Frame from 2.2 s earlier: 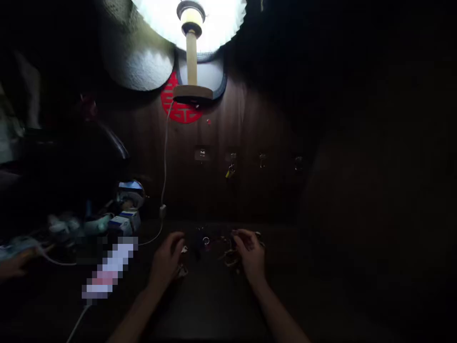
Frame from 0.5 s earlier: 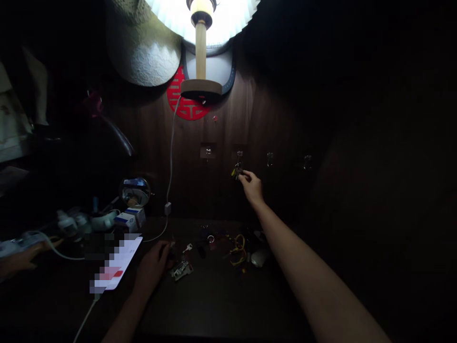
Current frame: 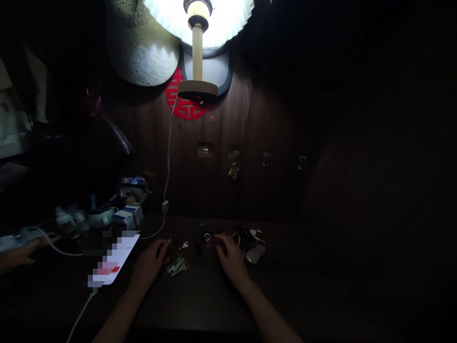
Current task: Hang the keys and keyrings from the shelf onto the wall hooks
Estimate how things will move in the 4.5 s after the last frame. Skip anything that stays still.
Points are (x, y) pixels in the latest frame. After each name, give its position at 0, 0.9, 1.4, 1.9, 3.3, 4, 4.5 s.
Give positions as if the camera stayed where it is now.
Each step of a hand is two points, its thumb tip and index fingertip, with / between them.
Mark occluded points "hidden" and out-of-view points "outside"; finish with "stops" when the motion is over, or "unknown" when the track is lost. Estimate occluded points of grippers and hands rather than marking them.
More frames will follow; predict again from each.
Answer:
small silver key with ring and red cord: (184, 246) (184, 246) (193, 244) (198, 244) (207, 244) stops
left hand: (167, 244)/(170, 246) (184, 260)/(190, 252) (173, 264)/(191, 255) (166, 252)/(177, 245) (184, 266)/(187, 254) (173, 248)/(171, 235) (169, 245)/(170, 233)
right hand: (220, 246)/(213, 236) (214, 259)/(201, 250) (197, 264)/(189, 250) (208, 255)/(201, 247) (214, 252)/(209, 242) (216, 250)/(208, 240) (216, 251)/(207, 246)

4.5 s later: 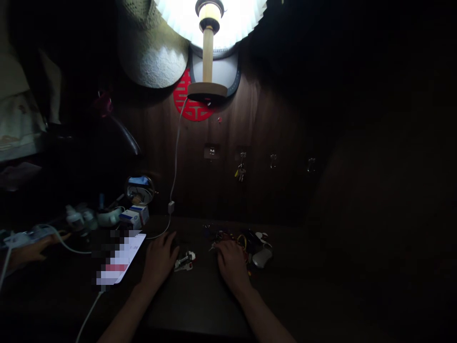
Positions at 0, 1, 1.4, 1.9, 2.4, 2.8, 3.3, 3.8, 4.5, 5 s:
dark metal key on a ring: hidden (192, 250) (205, 250) (215, 247) (212, 248) (213, 246) (206, 251) stops
left hand: (175, 246)/(175, 234) (197, 241)/(198, 242) (205, 251)/(208, 249) (211, 261)/(215, 249) (208, 258)/(212, 253) (203, 249)/(205, 251) (204, 247)/(205, 254) (201, 247)/(202, 244) (205, 252)/(208, 250) (205, 252)/(208, 250)
right hand: (222, 253)/(213, 247) (221, 252)/(213, 241) (209, 261)/(203, 248) (218, 251)/(214, 249) (217, 254)/(212, 247) (217, 253)/(212, 248) (212, 257)/(207, 251) (213, 255)/(208, 248) (217, 251)/(211, 245) (213, 259)/(209, 258)

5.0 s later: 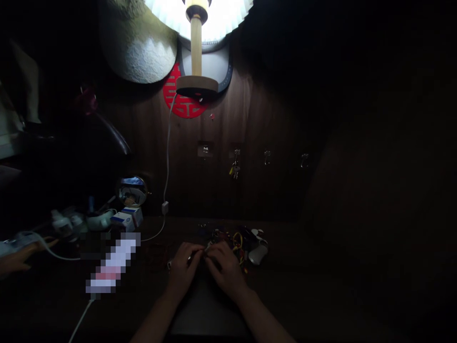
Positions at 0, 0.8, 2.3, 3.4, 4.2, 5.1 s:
dark metal key on a ring: (205, 251) (229, 239) (234, 164) stops
left hand: (201, 253)/(204, 250) (191, 242)/(192, 241) (189, 240)/(190, 240) (190, 241)/(191, 242) (191, 243)/(193, 243) (165, 264)/(167, 246)
right hand: (208, 259)/(204, 258) (230, 240)/(229, 239) (231, 164)/(234, 163) (233, 190)/(239, 168) (223, 256)/(212, 246) (221, 256)/(213, 256)

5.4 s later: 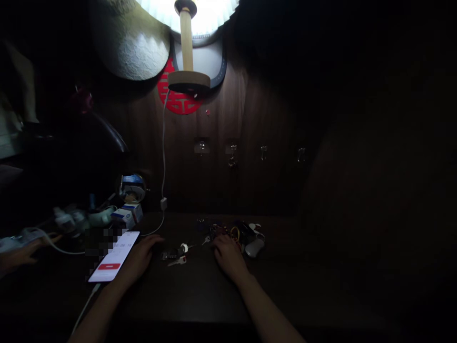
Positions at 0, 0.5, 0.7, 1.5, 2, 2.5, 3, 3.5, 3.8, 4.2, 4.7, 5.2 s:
shiny silver key on a ring: (184, 248) (184, 248) (184, 248) (196, 242) (193, 240) (193, 240) (192, 240) (206, 239) (208, 242) (210, 238) (208, 239) (207, 241)
small silver key with ring and red cord: (206, 240) (206, 240) (206, 240) (206, 240) (219, 238) (220, 239) (217, 241) hidden hidden hidden hidden hidden
left hand: (151, 252)/(164, 241) (175, 264)/(178, 254) (180, 260)/(182, 253) (191, 243)/(194, 243) (181, 236)/(183, 232) (173, 252)/(178, 242) (182, 240)/(183, 242) (204, 244)/(206, 241) (204, 247)/(208, 245) (203, 245)/(208, 237) (199, 242)/(203, 240) (201, 246)/(206, 242)
right hand: (218, 250)/(211, 249) (217, 249)/(210, 249) (217, 249)/(210, 248) (220, 246)/(213, 245) (232, 240)/(225, 234) (234, 239)/(227, 231) (224, 241)/(214, 236) (211, 244)/(206, 231) (211, 243)/(208, 238) (214, 241)/(210, 240) (214, 243)/(208, 241) (209, 246)/(205, 245)

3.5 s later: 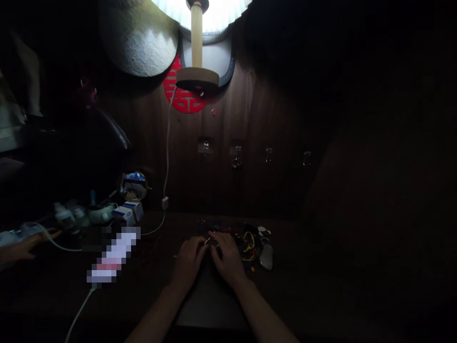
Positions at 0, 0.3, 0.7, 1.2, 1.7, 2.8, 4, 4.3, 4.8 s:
shiny silver key on a ring: (207, 241) (209, 244) (211, 240) (209, 241) (208, 243) (236, 223) (236, 161) (235, 166) (235, 169)
left hand: (205, 247)/(207, 243) (205, 249)/(209, 247) (204, 248)/(210, 239) (200, 244)/(204, 242) (202, 248)/(207, 244) (198, 245)/(203, 239) (194, 240)/(196, 237) stops
right hand: (213, 247)/(207, 233) (212, 246)/(209, 240) (215, 244)/(211, 242) (215, 245)/(209, 243) (210, 248)/(206, 248) (239, 220)/(240, 224) (237, 159)/(237, 161) (234, 160)/(234, 160) (237, 171)/(238, 168)

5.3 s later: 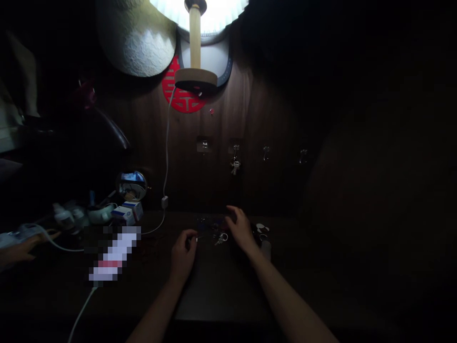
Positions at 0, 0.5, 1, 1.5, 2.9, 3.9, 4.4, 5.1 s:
round-headed key on a ring: hidden (194, 238) (194, 238) (194, 238) (209, 237) (212, 240) (208, 257) (208, 246)
left hand: (195, 237)/(197, 235) (189, 235)/(189, 232) (155, 233)/(152, 230) (170, 238)/(174, 232) (208, 245)/(212, 238) (206, 248)/(213, 241) (205, 247)/(207, 245) (204, 245)/(206, 244)
right hand: (228, 217)/(225, 207) (225, 244)/(215, 240) (223, 246)/(215, 245) (223, 245)/(216, 246) (211, 249)/(206, 231) (214, 245)/(208, 235) (216, 243)/(210, 239) (211, 247)/(209, 249)

